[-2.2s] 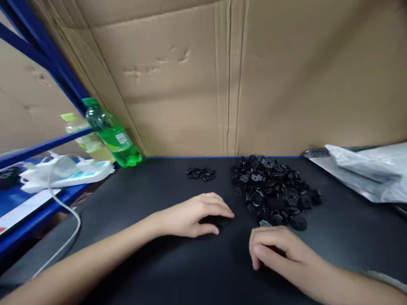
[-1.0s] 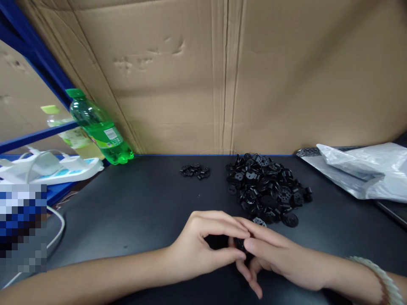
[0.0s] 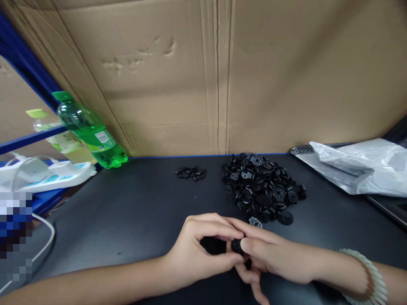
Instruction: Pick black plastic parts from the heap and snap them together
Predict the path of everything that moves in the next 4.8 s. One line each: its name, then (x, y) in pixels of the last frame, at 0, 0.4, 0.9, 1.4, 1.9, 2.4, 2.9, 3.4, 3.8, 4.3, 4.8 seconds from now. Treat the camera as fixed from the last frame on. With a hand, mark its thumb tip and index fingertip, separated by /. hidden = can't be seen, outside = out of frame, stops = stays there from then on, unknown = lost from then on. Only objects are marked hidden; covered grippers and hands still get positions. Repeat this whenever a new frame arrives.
black plastic hinged clip: (237, 246) (237, 241) (247, 218) hidden hidden hidden hidden hidden hidden hidden hidden
black plastic hinged clip: hidden hidden hidden hidden hidden hidden (196, 186) (234, 239) (238, 248) (240, 248) (233, 230)
left hand: (246, 262)/(247, 241) (236, 242)/(239, 228) (224, 228)/(224, 207) (223, 227)/(225, 210) (193, 189)/(201, 182) (186, 172)/(185, 168) (202, 188)/(199, 185) (236, 248)/(245, 233) (245, 261)/(247, 243) (241, 256)/(244, 241) (223, 231)/(221, 221)
right hand: (231, 245)/(210, 229) (238, 248)/(211, 231) (247, 240)/(239, 215) (279, 178)/(278, 163) (267, 205)/(279, 217) (233, 270)/(274, 266) (248, 236)/(266, 278) (233, 245)/(214, 225) (235, 256)/(213, 218) (243, 261)/(212, 214) (246, 255)/(229, 228)

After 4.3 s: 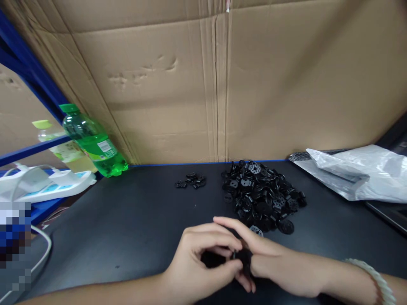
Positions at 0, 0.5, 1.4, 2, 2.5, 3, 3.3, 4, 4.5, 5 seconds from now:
black plastic hinged clip: (242, 258) (235, 239) hidden hidden hidden hidden hidden hidden hidden hidden
black plastic hinged clip: hidden hidden hidden hidden (177, 182) (218, 219) (237, 267) (238, 278) (243, 284) (239, 272)
left hand: (243, 267)/(246, 251) (225, 240)/(222, 230) (223, 243)/(229, 234) (186, 192)/(191, 183) (180, 183)/(182, 180) (214, 219)/(223, 213) (241, 284)/(247, 262) (246, 288)/(255, 279) (254, 303)/(258, 280) (237, 264)/(238, 245)
right hand: (245, 273)/(213, 223) (248, 266)/(230, 237) (288, 166)/(277, 157) (283, 272)/(273, 270) outside (244, 256)/(235, 251) (238, 275)/(238, 283) (241, 278)/(227, 273) (240, 284)/(230, 286) (241, 296)/(230, 282)

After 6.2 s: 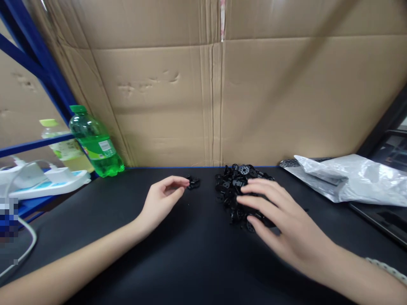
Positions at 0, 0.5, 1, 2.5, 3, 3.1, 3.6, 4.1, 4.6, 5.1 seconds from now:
black plastic hinged clip: hidden hidden (194, 197) (229, 265) (226, 246) (224, 235) hidden hidden hidden hidden
black plastic hinged clip: hidden hidden hidden hidden hidden hidden hidden (194, 202) (194, 202) (210, 225)
left hand: (185, 186)/(186, 183) (184, 186)/(190, 179) (194, 200)/(198, 193) (241, 284)/(246, 262) (219, 232)/(221, 225) (215, 230)/(216, 221) (198, 204)/(201, 197) (198, 208)/(202, 199) (199, 206)/(200, 202) (214, 234)/(209, 233)

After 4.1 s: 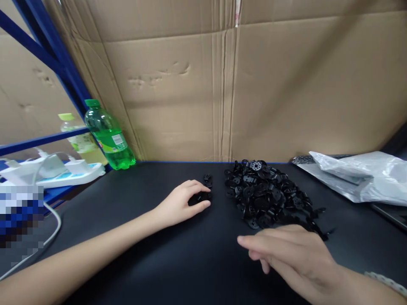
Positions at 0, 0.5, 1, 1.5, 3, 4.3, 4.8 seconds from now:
black plastic hinged clip: (205, 197) (205, 196) (225, 219) (234, 238) (237, 248) hidden hidden
black plastic hinged clip: hidden hidden hidden (203, 199) (203, 199) (203, 199) (211, 202)
left hand: (209, 202)/(212, 193) (210, 200)/(212, 196) (229, 229)/(224, 227) (239, 252)/(250, 233) (232, 235)/(245, 238) (203, 201)/(208, 191) (210, 207)/(214, 200)
right hand: (270, 245)/(242, 247) (251, 240)/(226, 233) (240, 224)/(226, 236) (234, 248)/(221, 233) (238, 258)/(225, 234) (274, 183)/(263, 162) (258, 230)/(241, 224)

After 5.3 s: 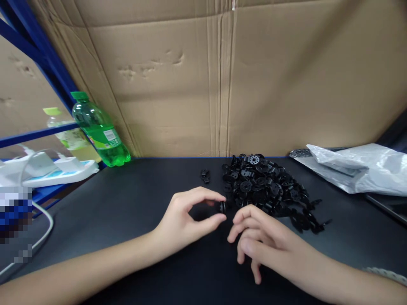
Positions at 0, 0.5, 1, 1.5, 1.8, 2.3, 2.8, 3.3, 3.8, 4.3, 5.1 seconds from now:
black plastic hinged clip: (222, 208) (240, 250) (239, 252) (234, 250) (225, 228) hidden hidden hidden hidden hidden hidden
black plastic hinged clip: (205, 173) (205, 173) (205, 173) (205, 173) (205, 173) (205, 173) (204, 176) (203, 180) (233, 222) (236, 230) (237, 239)
left hand: (226, 216)/(227, 204) (241, 256)/(259, 244) (242, 261)/(256, 243) (236, 242)/(245, 237) (225, 210)/(226, 206) (209, 191)/(215, 185) (204, 184)/(210, 179) (201, 183)/(208, 175) (241, 234)/(241, 219) (245, 245)/(243, 226) (246, 253)/(252, 234)
right hand: (236, 240)/(231, 230) (235, 252)/(214, 232) (241, 257)/(219, 250) (239, 260)/(211, 227) (240, 244)/(222, 202) (272, 183)/(258, 166) (267, 185)/(252, 177) (253, 224)/(237, 227) (233, 226)/(231, 236) (235, 220)/(232, 234) (233, 236)/(230, 245)

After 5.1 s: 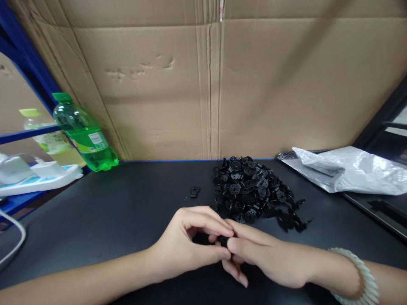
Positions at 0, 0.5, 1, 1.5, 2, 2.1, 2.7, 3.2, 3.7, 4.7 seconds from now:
black plastic hinged clip: (223, 242) (223, 221) hidden hidden hidden hidden hidden hidden hidden hidden
black plastic hinged clip: (194, 191) (194, 191) (194, 191) (195, 193) (213, 216) (219, 228) (220, 234) (225, 231) (218, 221) hidden
left hand: (232, 257)/(237, 236) (213, 210)/(211, 204) (189, 187)/(195, 181) (197, 197)/(201, 190) (209, 219)/(217, 210) (214, 230)/(226, 221) (228, 245)/(233, 227) (232, 242)/(231, 228) (214, 208)/(215, 200) (204, 208)/(206, 204)
right hand: (219, 240)/(217, 250) (229, 246)/(213, 224) (259, 176)/(252, 153) (263, 179)/(250, 172) (222, 232)/(212, 219) (221, 234)/(210, 225) (220, 233)/(205, 237) (226, 230)/(197, 211) (220, 234)/(208, 195) (257, 171)/(250, 157)

